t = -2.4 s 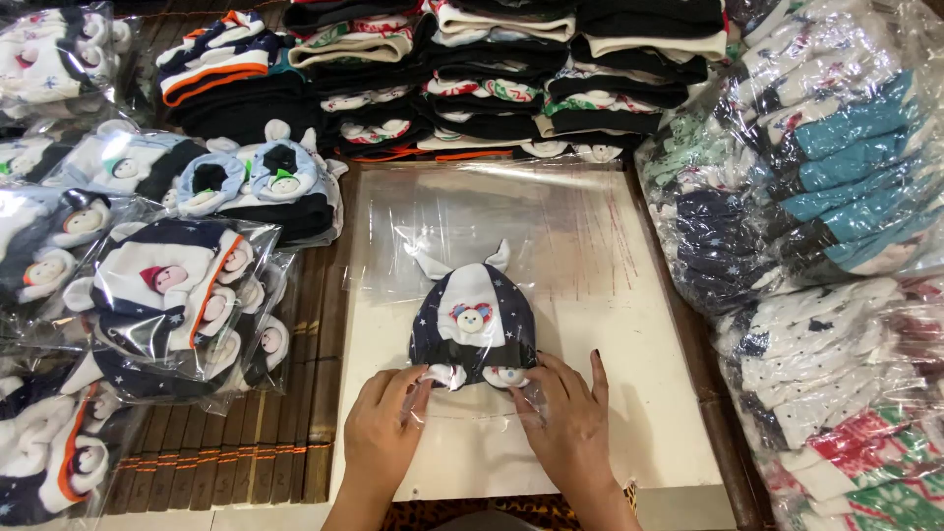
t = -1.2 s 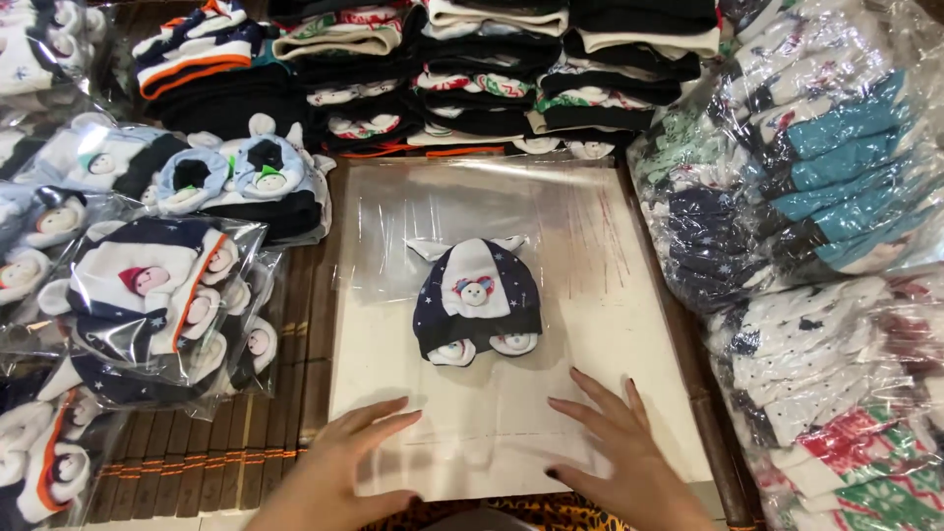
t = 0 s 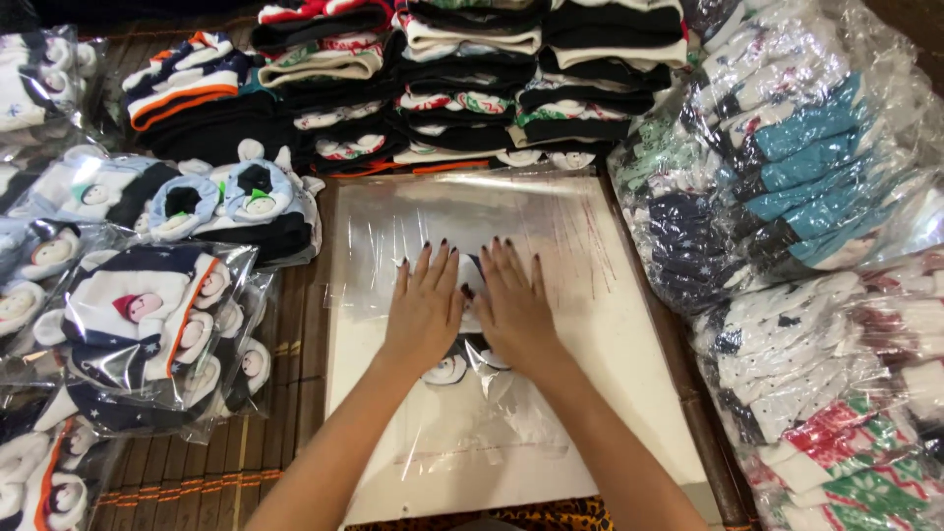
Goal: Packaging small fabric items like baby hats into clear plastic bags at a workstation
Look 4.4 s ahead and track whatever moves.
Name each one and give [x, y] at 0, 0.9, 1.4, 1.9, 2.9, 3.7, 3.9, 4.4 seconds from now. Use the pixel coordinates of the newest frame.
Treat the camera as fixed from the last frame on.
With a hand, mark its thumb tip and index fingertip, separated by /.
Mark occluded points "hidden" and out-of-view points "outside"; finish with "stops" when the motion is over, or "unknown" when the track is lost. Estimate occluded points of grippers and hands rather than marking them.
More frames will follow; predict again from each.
navy and white baby hat set in clear bag: [469, 313] [466, 322] [459, 322] [465, 318] [462, 310] [471, 332] [473, 325] [466, 349]
left hand: [460, 295]/[460, 255] [458, 305]/[458, 267] [454, 392]/[443, 327] [371, 389]/[376, 376] [373, 357]/[384, 350] [408, 347]/[402, 344] [419, 351]/[414, 339] [403, 367]/[399, 355]
right hand: [475, 301]/[479, 255] [483, 314]/[480, 263] [466, 373]/[478, 311] [572, 370]/[568, 364] [556, 353]/[552, 346] [542, 339]/[540, 329] [536, 342]/[534, 328] [538, 381]/[540, 351]

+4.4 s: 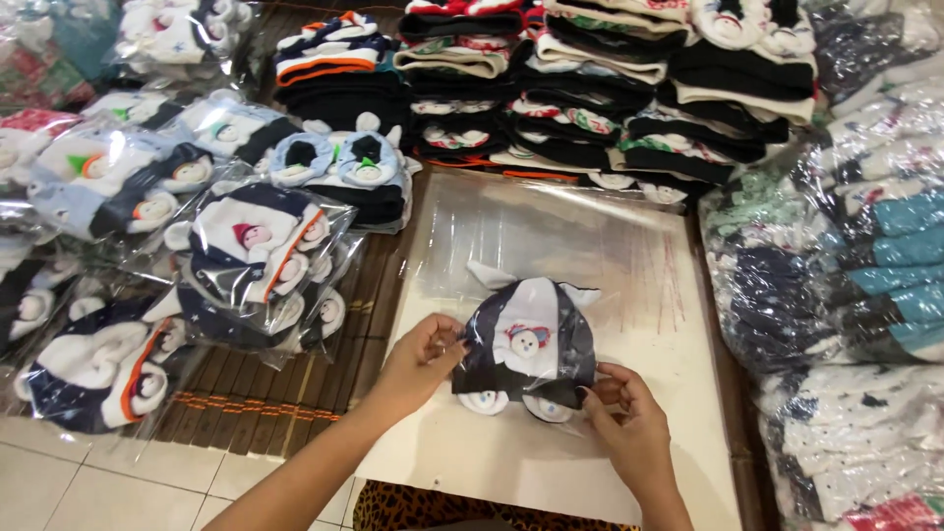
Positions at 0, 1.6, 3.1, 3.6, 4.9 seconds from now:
clear plastic bag: hidden hidden [540, 293] [530, 387] [539, 394]
right hand: [590, 397]/[597, 368] [604, 384]/[597, 365] [552, 370]/[561, 385] [508, 403]/[511, 381] [565, 314]/[572, 293]

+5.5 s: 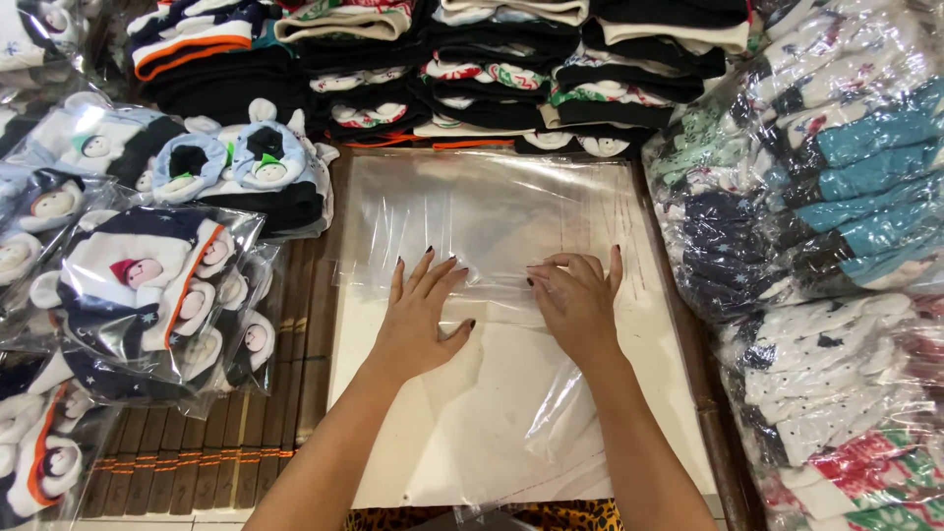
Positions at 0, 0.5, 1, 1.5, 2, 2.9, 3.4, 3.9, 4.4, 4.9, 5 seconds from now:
light blue baby hat with black brim: [251, 198] [251, 198] [251, 198] [251, 198] [251, 198] [251, 198] [251, 198] [251, 198] [251, 198] [269, 204] [270, 198]
light blue baby bootie: [267, 155] [267, 155] [267, 155] [267, 155] [267, 155] [267, 155] [267, 155] [267, 155] [267, 155] [287, 164] [293, 160]
left hand: [471, 328]/[467, 273] [435, 276]/[446, 274] [431, 272]/[441, 273] [486, 281]/[487, 267] [484, 279]/[489, 275] [498, 314]/[504, 269] [489, 331]/[480, 281] [274, 244]/[252, 199] [201, 275]/[147, 239] [298, 233]/[284, 163] [295, 222]/[291, 162]
right hand: [536, 286]/[530, 273] [560, 269]/[551, 262] [554, 272]/[548, 265] [545, 278]/[537, 274] [543, 280]/[537, 273] [569, 267]/[570, 245] [509, 309]/[513, 280] [516, 309]/[515, 287] [526, 315]/[515, 300] stops

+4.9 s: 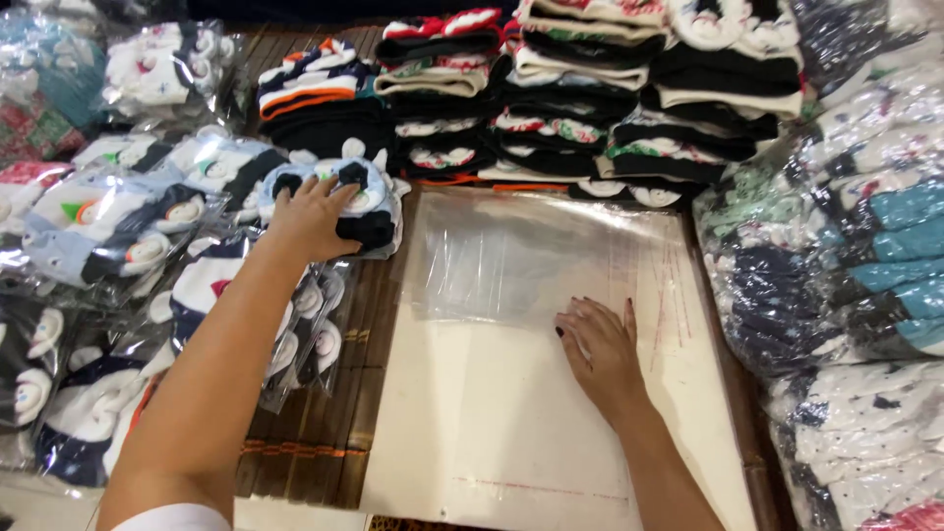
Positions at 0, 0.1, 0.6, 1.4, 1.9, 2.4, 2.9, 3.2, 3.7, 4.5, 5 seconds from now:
light blue baby hat with black brim: [339, 220] [341, 214] [330, 199] [308, 59] [534, 299] [554, 293] [554, 285] [553, 280] [562, 282] stops
light blue baby bootie: [358, 186] [363, 183] [352, 179] [301, 3] [585, 306] [644, 277] [546, 306] [566, 298] [575, 312] [591, 327] [603, 326]
light blue baby bootie: [285, 189] [289, 185] hidden hidden [506, 272] [510, 265] hidden hidden hidden [516, 290] [512, 292]
left hand: [361, 247]/[355, 186] [359, 237]/[360, 185] [342, 191]/[335, 171] [277, 42]/[269, 1] [559, 352]/[556, 285] [526, 305]/[529, 288] [523, 272]/[525, 260] [532, 270]/[528, 255] [541, 292]/[543, 272] [517, 331]/[508, 269] [516, 331]/[489, 260]
right hand: [562, 332]/[557, 320] [561, 333]/[555, 321] [560, 334]/[552, 325] [586, 311]/[578, 301] [572, 315]/[574, 286] [657, 282]/[666, 283] [544, 330]/[540, 324] [566, 314]/[562, 312] [571, 335]/[567, 317] [612, 340]/[608, 321] [523, 331]/[522, 294]

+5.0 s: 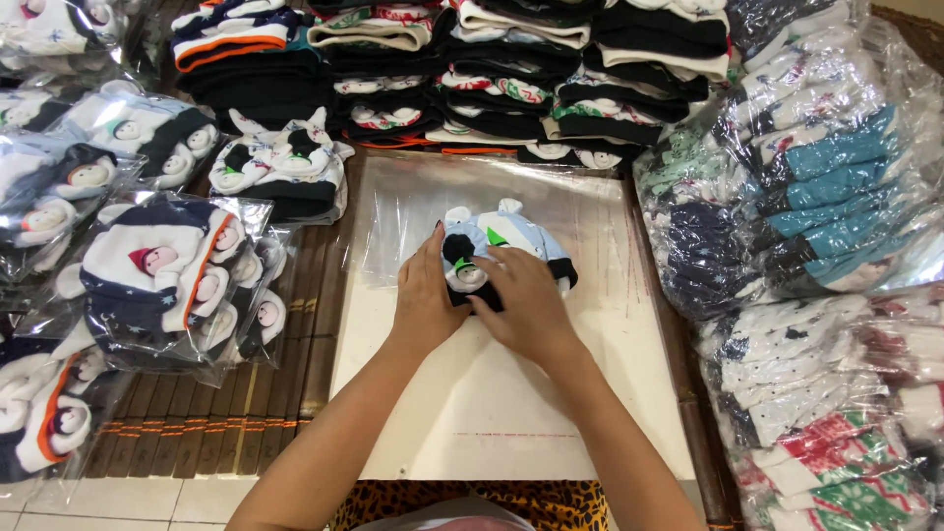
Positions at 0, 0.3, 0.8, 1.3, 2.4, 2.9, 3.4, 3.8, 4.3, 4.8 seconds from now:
light blue baby bootie: [559, 283] [559, 283] [559, 283] [559, 283] [559, 283] [528, 294] [535, 291] [539, 287] [536, 290] [524, 295]
light blue baby bootie: [463, 260] [504, 254] [504, 269] [479, 301] stops
left hand: [468, 299]/[439, 227] [474, 292]/[444, 228] [469, 267]/[463, 262] [473, 274]/[472, 267] [467, 293]/[469, 276] [463, 300]/[467, 278] stops
right hand: [476, 298]/[474, 260] [498, 253]/[498, 240] [496, 300]/[501, 301] [474, 319]/[476, 307] [486, 316]/[483, 301] [526, 311]/[528, 297] [499, 316]/[505, 294] [494, 314]/[493, 298] [497, 308]/[500, 306] [513, 305]/[520, 294]

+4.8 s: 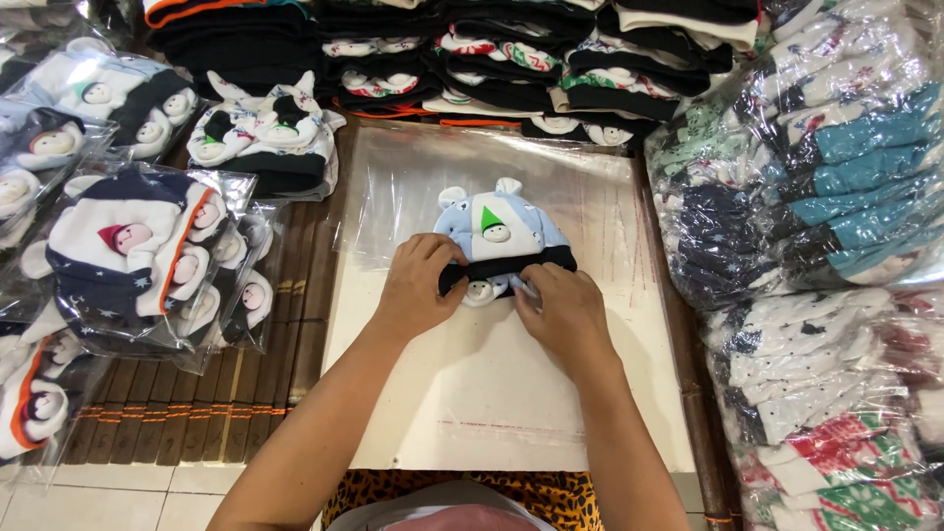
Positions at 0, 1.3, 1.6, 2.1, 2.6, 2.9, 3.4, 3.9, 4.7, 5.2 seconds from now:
light blue baby hat with black brim: [500, 237] [496, 242] [496, 241] [494, 241] [496, 243] [497, 241] [497, 242] [498, 246] [523, 228] [624, 206]
left hand: [464, 280]/[461, 265] [450, 261]/[437, 228] [451, 258]/[439, 229] [446, 253]/[442, 235] [448, 254]/[444, 236] [457, 259]/[444, 233] [457, 254]/[418, 226] [469, 265]/[434, 245] [510, 252]/[498, 221] [473, 341]/[462, 289]
right hand: [515, 294]/[523, 281] [552, 266]/[565, 245] [484, 310]/[492, 281] [493, 296]/[492, 290] [487, 301]/[486, 288] [485, 313]/[485, 294] [532, 258]/[572, 247] [530, 259]/[569, 252] [518, 275]/[533, 246] [624, 236]/[634, 234]

